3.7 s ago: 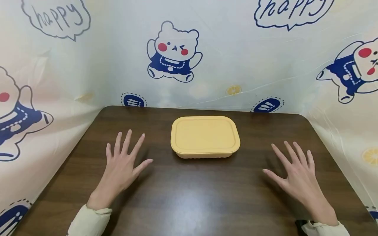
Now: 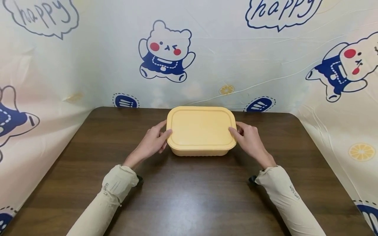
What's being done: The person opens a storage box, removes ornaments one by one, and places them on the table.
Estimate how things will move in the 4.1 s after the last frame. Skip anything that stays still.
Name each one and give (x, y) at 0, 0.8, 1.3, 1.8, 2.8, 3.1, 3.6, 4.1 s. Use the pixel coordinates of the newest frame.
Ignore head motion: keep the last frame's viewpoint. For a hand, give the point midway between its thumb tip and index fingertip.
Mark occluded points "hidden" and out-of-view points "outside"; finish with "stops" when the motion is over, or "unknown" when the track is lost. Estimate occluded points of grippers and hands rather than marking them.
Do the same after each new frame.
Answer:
yellow plastic lid: (201, 127) (200, 132) (203, 142) (203, 158) (202, 182) (201, 181) stops
left hand: (165, 124) (161, 130) (165, 141) (165, 156) (161, 181) (164, 182) (162, 175) (157, 147)
right hand: (225, 126) (227, 131) (231, 142) (233, 158) (232, 182) (230, 180) (230, 175) (226, 156)

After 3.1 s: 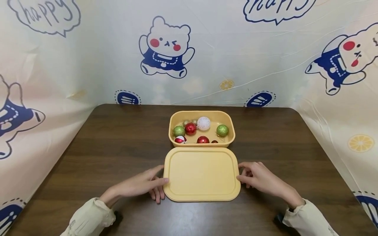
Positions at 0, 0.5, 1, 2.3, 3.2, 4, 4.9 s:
green glitter ball ornament: (222, 130) (222, 130) (222, 130) (223, 135) (222, 129) (231, 120) (245, 122)
left hand: (165, 175) (164, 169) (158, 141) (170, 130) stops
right hand: (230, 173) (230, 169) (225, 149) (212, 134) (213, 124) (224, 117) (239, 122)

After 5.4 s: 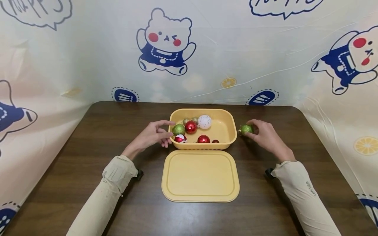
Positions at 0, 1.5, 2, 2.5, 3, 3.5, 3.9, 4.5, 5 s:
white ball ornament: (204, 122) (204, 122) (204, 122) (204, 122) (203, 122) (207, 121) (212, 117) (215, 119) (218, 123)
right hand: (241, 129) (237, 124) (219, 119) (204, 117) (196, 121) (199, 120) (205, 116) (208, 118) (211, 124)

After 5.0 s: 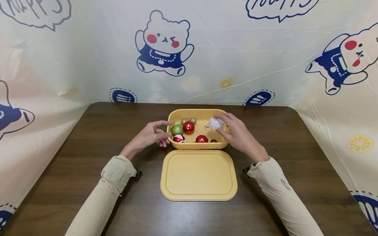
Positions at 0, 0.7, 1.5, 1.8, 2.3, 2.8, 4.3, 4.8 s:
white ball ornament: (216, 123) (231, 126) (252, 121) (255, 124) (254, 127) (254, 129) (239, 114) (239, 114)
right hand: (209, 124) (225, 125) (249, 120) (251, 122) (251, 125) (250, 125) (223, 121) (200, 127)

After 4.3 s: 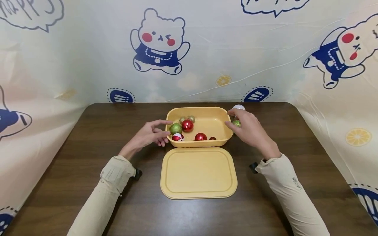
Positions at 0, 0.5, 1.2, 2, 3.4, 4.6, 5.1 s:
shiny red ball ornament: (201, 137) (201, 137) (197, 138) (201, 131) (202, 127) (229, 121) (242, 116)
right hand: (221, 118) (198, 125) (192, 138) (195, 130) (195, 127) (223, 119) (238, 114)

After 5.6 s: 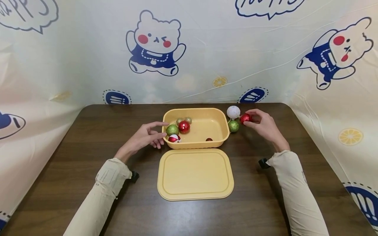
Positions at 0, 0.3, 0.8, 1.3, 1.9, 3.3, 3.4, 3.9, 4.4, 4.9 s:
shiny red ball ornament: (184, 127) (184, 127) (184, 127) (184, 127) (184, 127) (185, 130) (185, 130) (187, 126) (189, 125) (192, 121)
right hand: (240, 118) (241, 119) (240, 122) (240, 120) (208, 115) (175, 130) (175, 130) (178, 127) (179, 124) (184, 119)

